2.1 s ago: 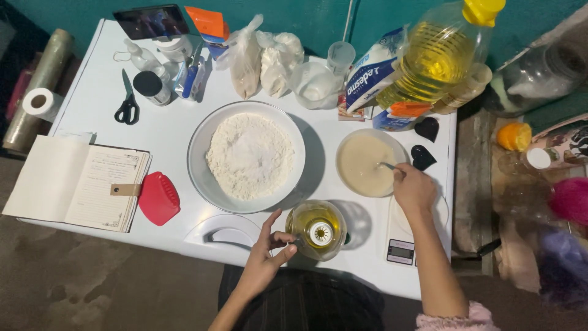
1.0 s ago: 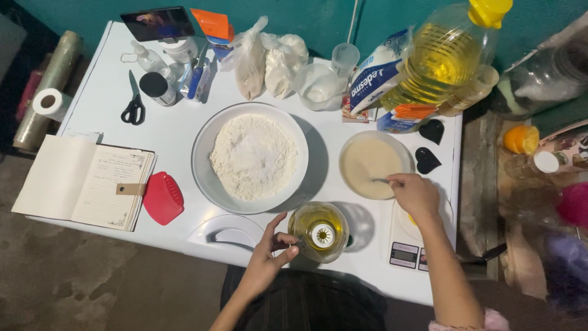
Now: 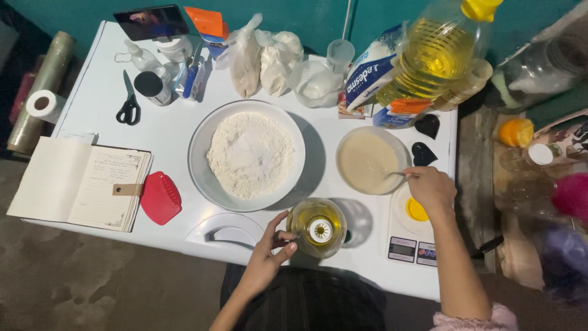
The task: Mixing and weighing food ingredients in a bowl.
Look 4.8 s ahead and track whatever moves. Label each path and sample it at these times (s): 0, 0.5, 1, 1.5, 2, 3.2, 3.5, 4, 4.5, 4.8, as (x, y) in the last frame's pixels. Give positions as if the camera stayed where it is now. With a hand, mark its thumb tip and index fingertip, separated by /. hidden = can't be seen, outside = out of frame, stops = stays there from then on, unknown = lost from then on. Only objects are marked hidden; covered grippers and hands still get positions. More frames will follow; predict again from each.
metal spoon: (398, 174) (380, 179) (382, 167) (400, 171) (384, 177) (380, 168) (394, 177) (379, 173) (391, 164) (387, 179)
right hand: (411, 176)/(406, 173) (390, 181)/(386, 178) (391, 173)/(389, 168) (414, 172)/(406, 169) (394, 178)/(390, 176) (389, 171)/(383, 167) (407, 179)/(401, 176) (387, 176)/(382, 173) (401, 167)/(396, 162) (397, 181)/(392, 178)

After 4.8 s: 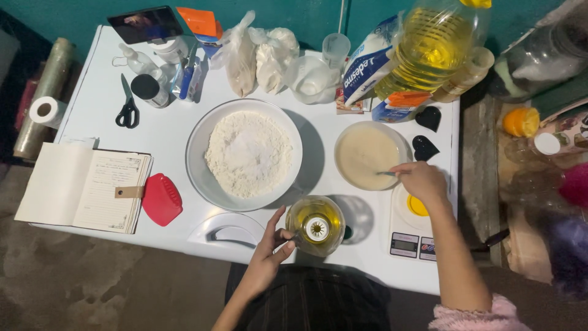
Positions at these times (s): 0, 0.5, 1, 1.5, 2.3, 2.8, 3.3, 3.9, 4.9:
metal spoon: (388, 173) (375, 169) (386, 156) (397, 158) (387, 155) (394, 166) (379, 169) (378, 161) (383, 172)
right hand: (398, 174)/(393, 172) (384, 172)/(380, 167) (395, 161)/(392, 154) (408, 158)/(403, 156) (398, 159)/(393, 153) (405, 166)/(400, 164) (389, 171)/(384, 167) (389, 165)/(384, 160) (395, 173)/(389, 169)

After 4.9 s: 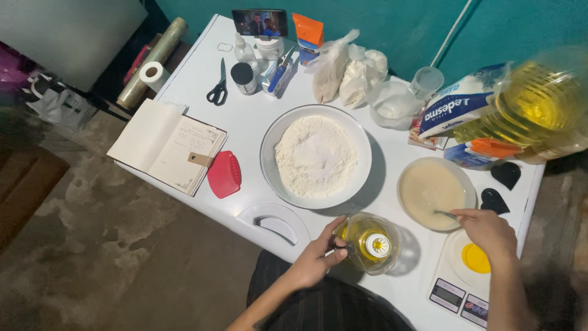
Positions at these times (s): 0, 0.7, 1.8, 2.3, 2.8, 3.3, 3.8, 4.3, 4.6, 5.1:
metal spoon: (447, 214) (443, 212) (465, 204) (458, 217) (443, 210) (452, 203) (466, 210) (455, 218) (451, 202) (445, 212)
right hand: (462, 219)/(454, 213) (455, 218)/(451, 211) (477, 209)/(471, 204) (472, 221)/(469, 217) (453, 216)/(449, 210) (461, 210)/(458, 202) (476, 214)/(471, 210) (468, 221)/(460, 218) (461, 211)/(456, 202) (456, 222)/(451, 211)

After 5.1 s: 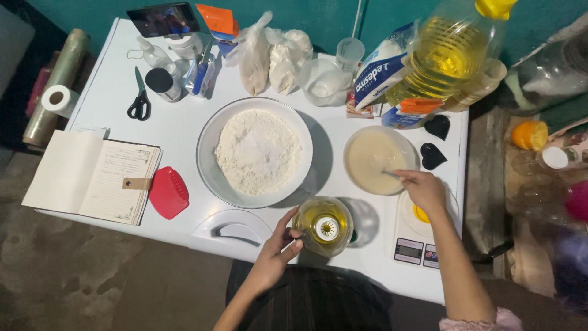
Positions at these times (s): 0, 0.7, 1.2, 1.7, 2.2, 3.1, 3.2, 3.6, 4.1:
right hand: (403, 181)/(397, 172) (404, 174)/(400, 168) (410, 171)/(405, 164) (410, 172)/(406, 167) (402, 180)/(399, 175) (409, 178)/(405, 171) (406, 175)/(403, 168) (404, 183)/(400, 178) (401, 184)/(398, 177)

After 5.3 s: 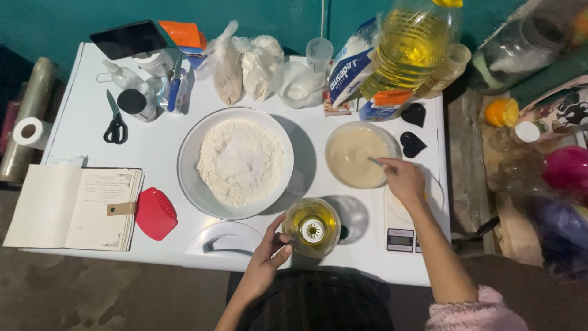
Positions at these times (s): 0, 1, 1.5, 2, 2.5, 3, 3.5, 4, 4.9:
metal spoon: (378, 163) (380, 161) (382, 159) (379, 160) (379, 161) (389, 170) stops
yellow bottle cap: (405, 200) (405, 200) (405, 200) (405, 200) (405, 200) (412, 194) (419, 189) (480, 37) (452, 41)
right hand: (385, 165)/(380, 160) (388, 164)/(383, 158) (391, 163)/(387, 157) (387, 164)/(384, 158) (387, 165)/(384, 159) (390, 180)/(401, 162) (412, 204)/(418, 177) (465, 51)/(487, 45) (474, 102)/(513, 76)

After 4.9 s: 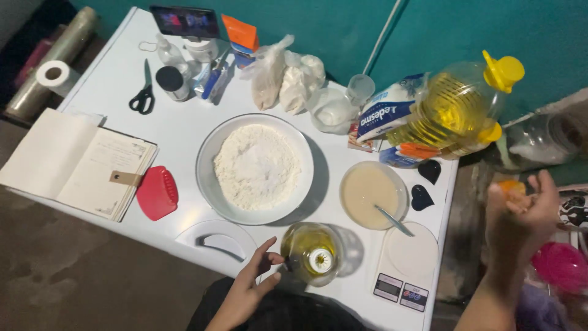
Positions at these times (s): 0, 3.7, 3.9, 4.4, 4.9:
left hand: (279, 276)/(274, 240) outside/(56, 327) outside outside outside

